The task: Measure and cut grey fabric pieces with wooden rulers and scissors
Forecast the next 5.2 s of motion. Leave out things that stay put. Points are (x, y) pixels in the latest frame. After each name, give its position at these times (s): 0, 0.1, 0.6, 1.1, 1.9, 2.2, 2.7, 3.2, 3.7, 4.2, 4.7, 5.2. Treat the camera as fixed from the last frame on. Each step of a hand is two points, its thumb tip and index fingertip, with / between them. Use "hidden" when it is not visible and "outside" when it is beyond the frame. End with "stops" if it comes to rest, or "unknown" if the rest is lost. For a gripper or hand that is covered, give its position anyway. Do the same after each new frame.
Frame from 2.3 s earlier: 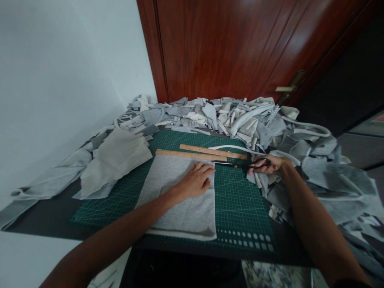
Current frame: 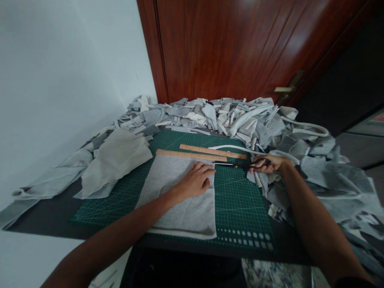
black scissors: (241, 166) (241, 167) (240, 166) (239, 166) (239, 166) (239, 166) (239, 166) (238, 167) (239, 166) (237, 167) (235, 166) (231, 163)
right hand: (251, 167)/(253, 172) (249, 166)/(254, 173) (249, 166)/(254, 172) (249, 166)/(252, 173) (251, 169)/(252, 174) (249, 169)/(252, 172) (250, 165)/(252, 172) (249, 164)/(251, 173) (250, 168)/(253, 172) (249, 171)/(250, 174) (252, 169)/(249, 176) (244, 166)/(244, 173)

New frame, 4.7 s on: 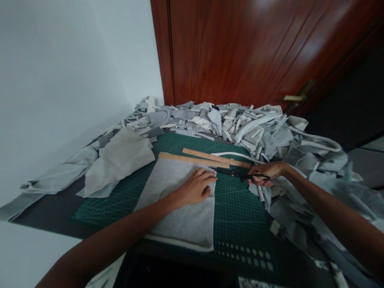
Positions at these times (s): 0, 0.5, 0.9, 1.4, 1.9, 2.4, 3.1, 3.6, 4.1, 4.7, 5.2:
black scissors: (238, 175) (234, 172) (233, 172) (233, 172) (233, 173) (234, 174) (232, 173) (226, 171) (224, 171) stops
right hand: (256, 181)/(252, 186) (248, 177)/(247, 183) (241, 183)/(247, 182) (243, 183)/(248, 182) (243, 182)/(253, 181) (243, 182)/(249, 183) (245, 176)/(247, 183) (239, 171)/(240, 181) (237, 169)/(237, 180) stops

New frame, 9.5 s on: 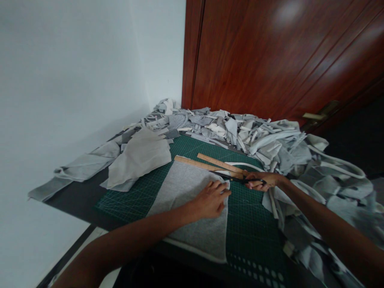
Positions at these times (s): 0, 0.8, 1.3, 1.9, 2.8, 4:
black scissors: (236, 179) (236, 179) (232, 178) (229, 177) stops
right hand: (247, 187)/(250, 187) (248, 182)/(250, 188) (244, 180)/(244, 189) (238, 180)/(241, 186) stops

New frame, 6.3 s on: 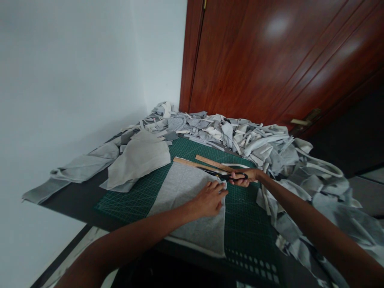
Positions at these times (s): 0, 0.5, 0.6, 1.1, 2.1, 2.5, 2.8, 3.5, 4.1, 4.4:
black scissors: (221, 176) (219, 174) (219, 175) (218, 175) (212, 172) (212, 173) (211, 173) (206, 171) stops
right hand: (230, 177)/(233, 183) (227, 176)/(229, 182) (226, 177)/(230, 182) (225, 180)/(229, 181) (219, 177)/(223, 180) (219, 178)/(223, 180) (218, 176)/(223, 180) (211, 174)/(216, 179) (211, 177)/(216, 180) (210, 174)/(215, 179)

